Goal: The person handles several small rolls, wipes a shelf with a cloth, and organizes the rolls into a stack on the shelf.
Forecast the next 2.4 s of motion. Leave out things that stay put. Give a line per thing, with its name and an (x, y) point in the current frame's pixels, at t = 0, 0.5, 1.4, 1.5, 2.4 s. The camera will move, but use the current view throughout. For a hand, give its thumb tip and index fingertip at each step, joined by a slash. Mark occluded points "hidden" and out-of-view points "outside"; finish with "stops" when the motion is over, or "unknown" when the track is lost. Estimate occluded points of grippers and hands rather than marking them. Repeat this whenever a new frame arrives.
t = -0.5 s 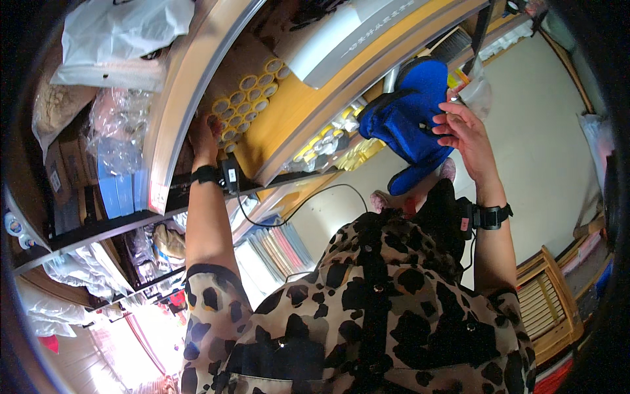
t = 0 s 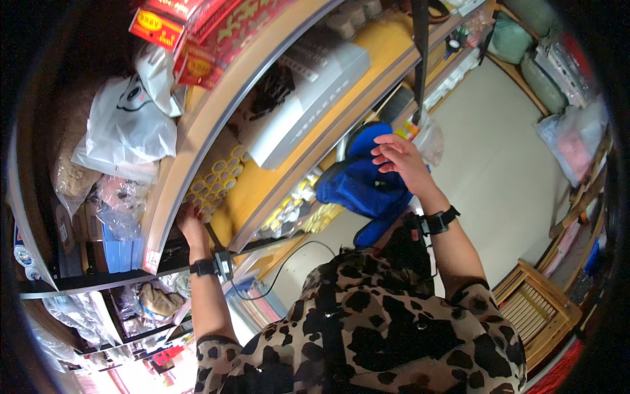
small roll with yellow rim: (190, 199) (189, 218) stops
left hand: (196, 209)/(193, 205) (270, 189)/(256, 178) (277, 249)/(277, 242) (278, 250)/(278, 243) (311, 221)/(308, 214)
right hand: (379, 147)/(372, 144) (393, 117)/(386, 115) (362, 164)/(358, 165) (361, 165)/(357, 166) (342, 122)/(342, 123)

